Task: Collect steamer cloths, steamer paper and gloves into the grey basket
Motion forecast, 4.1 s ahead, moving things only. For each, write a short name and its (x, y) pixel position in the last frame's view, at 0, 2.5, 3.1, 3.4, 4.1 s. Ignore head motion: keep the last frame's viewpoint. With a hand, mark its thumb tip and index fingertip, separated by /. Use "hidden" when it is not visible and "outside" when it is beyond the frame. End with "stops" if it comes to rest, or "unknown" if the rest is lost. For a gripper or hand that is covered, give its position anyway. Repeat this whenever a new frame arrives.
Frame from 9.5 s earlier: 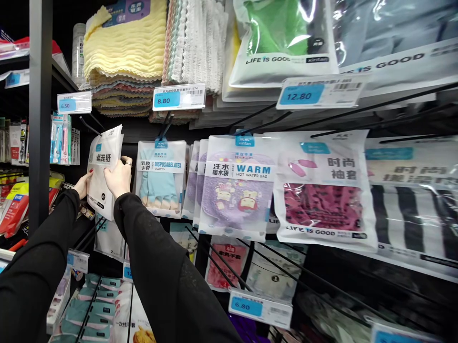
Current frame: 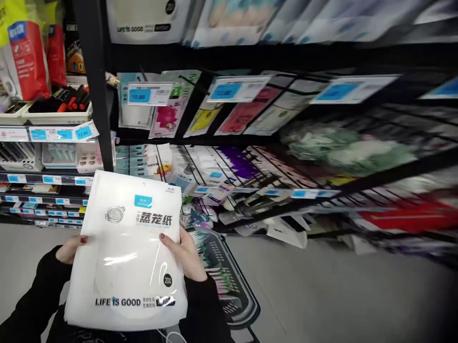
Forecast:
stack of white steamer paper packs: (129, 252) (196, 254) (186, 260) stops
right hand: (160, 233)/(160, 223) (271, 212)/(257, 216) (225, 230)/(215, 229) unknown

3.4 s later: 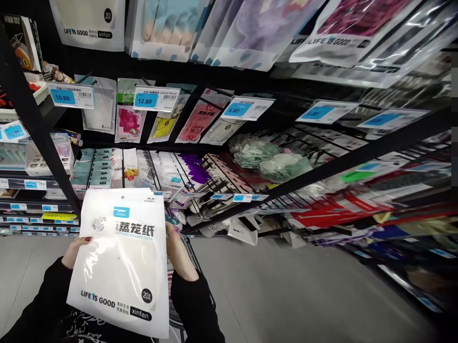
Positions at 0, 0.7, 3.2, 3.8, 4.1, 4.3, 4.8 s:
stack of white steamer paper packs: (122, 262) (121, 263) (113, 255) (125, 260) (123, 259) (121, 259) (131, 260)
left hand: (93, 239)/(100, 230) (91, 242)/(93, 231) (85, 244)/(83, 243) (91, 244)/(91, 241) (90, 243)/(96, 240) (92, 245)/(99, 234) (95, 243)/(102, 228)

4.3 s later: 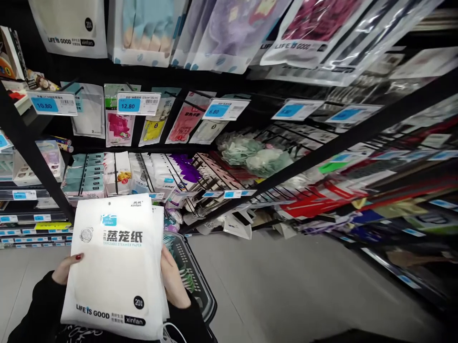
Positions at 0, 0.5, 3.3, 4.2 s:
stack of white steamer paper packs: (116, 267) (125, 268) stops
right hand: (154, 247)/(147, 238) (152, 258)/(157, 246) (155, 253)/(155, 248) (174, 257)/(155, 246)

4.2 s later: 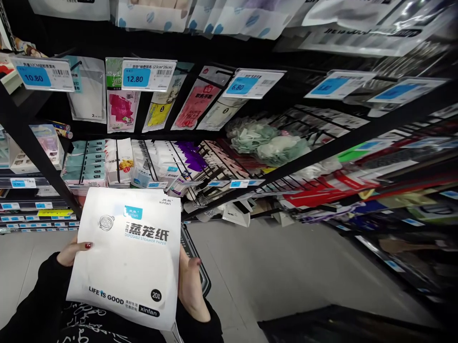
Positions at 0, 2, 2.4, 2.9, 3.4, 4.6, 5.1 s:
stack of white steamer paper packs: (127, 257) (116, 249) (120, 252) (123, 256) (126, 258) hidden hidden
white steamer paper pack: (127, 257) (245, 227) (210, 218) hidden hidden hidden hidden
white steamer paper pack: hidden (116, 249) (118, 252) (120, 256) (121, 258) outside (311, 287)
left hand: (92, 244)/(99, 223) (87, 240)/(92, 240) (89, 245)/(94, 240) (90, 243)/(96, 225) (90, 241)/(98, 238) unknown
right hand: (179, 249)/(158, 236) (311, 227)/(291, 228) (226, 225)/(221, 227) (156, 244)/(147, 238) (157, 244)/(149, 238) (339, 251)/(305, 236) (306, 253)/(267, 240)

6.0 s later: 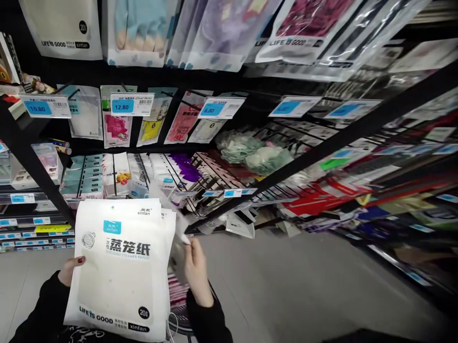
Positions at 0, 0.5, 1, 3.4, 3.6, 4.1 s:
white steamer paper pack: (116, 269) (119, 271) (121, 270) (237, 228) (225, 230) hidden
left hand: (85, 258)/(96, 249) (83, 262)/(95, 241) (90, 259)/(95, 237) (88, 256)/(93, 247) (89, 258)/(99, 248) (90, 253)/(98, 238)

